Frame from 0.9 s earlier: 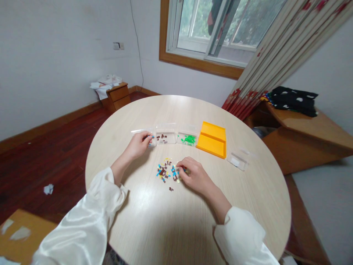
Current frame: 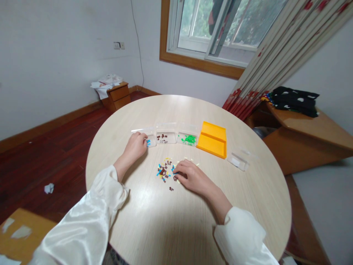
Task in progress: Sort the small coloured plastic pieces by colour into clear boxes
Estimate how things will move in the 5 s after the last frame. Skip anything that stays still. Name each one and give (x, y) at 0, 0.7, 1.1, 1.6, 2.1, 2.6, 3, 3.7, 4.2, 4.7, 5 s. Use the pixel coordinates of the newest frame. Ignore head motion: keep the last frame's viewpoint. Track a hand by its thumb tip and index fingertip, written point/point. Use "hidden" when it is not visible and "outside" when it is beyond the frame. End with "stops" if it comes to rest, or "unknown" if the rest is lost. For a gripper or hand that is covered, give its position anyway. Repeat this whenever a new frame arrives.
small blue plastic piece: hidden (173, 168) (175, 168) (169, 166) hidden hidden hidden hidden (163, 156) stops
left hand: (145, 140)/(147, 139) (151, 136)/(149, 144) (166, 149)/(164, 156) (175, 165)/(175, 168) (168, 152)/(162, 156) (167, 153)/(162, 157) (167, 153)/(162, 156) (168, 152)/(162, 157) (168, 152)/(164, 156) (166, 150)/(170, 152) (167, 151)/(171, 153)
right hand: (176, 175)/(173, 176) (178, 173)/(174, 177) (180, 171)/(177, 173) (180, 165)/(180, 169) (178, 172)/(173, 175) (179, 172)/(171, 172) (180, 169)/(171, 168) (175, 171)/(173, 170) stops

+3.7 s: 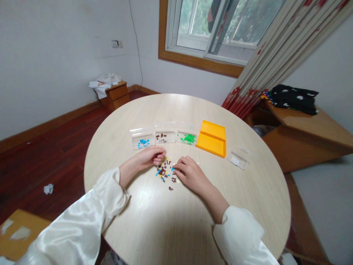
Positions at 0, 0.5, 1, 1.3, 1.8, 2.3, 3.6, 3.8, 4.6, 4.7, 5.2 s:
small blue plastic piece: hidden hidden hidden hidden hidden hidden (159, 166) (159, 166) (160, 166) (160, 166) (154, 156)
left hand: (166, 151)/(160, 156) (167, 151)/(163, 155) (165, 150)/(169, 152) (166, 151)/(170, 153) (167, 152)/(171, 155) (169, 158)/(172, 156) (160, 157)/(161, 160) (159, 163)/(161, 166) (157, 164)/(159, 166) (157, 164)/(159, 167) (158, 161)/(159, 164)
right hand: (174, 170)/(173, 170) (172, 171)/(171, 170) (176, 169)/(172, 170) (173, 169)/(172, 170) (175, 164)/(173, 167) (179, 161)/(173, 159) (173, 170)/(170, 170) stops

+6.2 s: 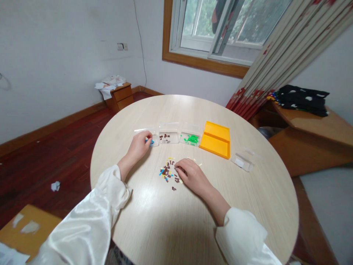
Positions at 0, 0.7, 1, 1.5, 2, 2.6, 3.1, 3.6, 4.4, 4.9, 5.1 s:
small blue plastic piece: hidden (180, 163) (178, 163) (164, 146) (146, 141) hidden hidden hidden hidden hidden hidden
small blue plastic piece: hidden hidden hidden hidden hidden hidden (187, 169) (187, 169) (184, 167) (183, 166) (179, 160)
left hand: (150, 139)/(152, 140) (172, 156)/(172, 157) (178, 163)/(178, 166) (163, 146)/(163, 148) (149, 141)/(151, 142) (170, 154)/(171, 155) (181, 167)/(183, 169) (182, 167)/(183, 169) (178, 165)/(179, 168) (183, 166)/(183, 167) (178, 160)/(178, 162)
right hand: (177, 168)/(175, 169) (182, 164)/(179, 166) (182, 164)/(178, 166) (184, 169)/(182, 171) (183, 171)/(181, 176) (186, 166)/(185, 169) (192, 168)/(191, 170) (190, 167)/(188, 169) (188, 169)/(186, 171) (186, 165)/(185, 168) (186, 165)/(185, 168)

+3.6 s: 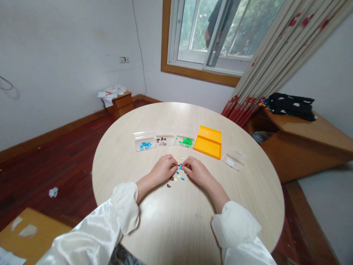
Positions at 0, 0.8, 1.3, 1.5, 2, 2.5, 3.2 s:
small blue plastic piece: (180, 167) (179, 167) (177, 164) (173, 159) (143, 141) hidden hidden
small blue plastic piece: hidden hidden hidden (178, 171) (178, 171) (178, 171) (176, 164)
left hand: (177, 167)/(177, 169) (173, 164)/(174, 167) (177, 165)/(177, 167) (172, 160)/(172, 161) (142, 142)/(142, 141) (144, 142)/(145, 142) (177, 165)/(176, 166)

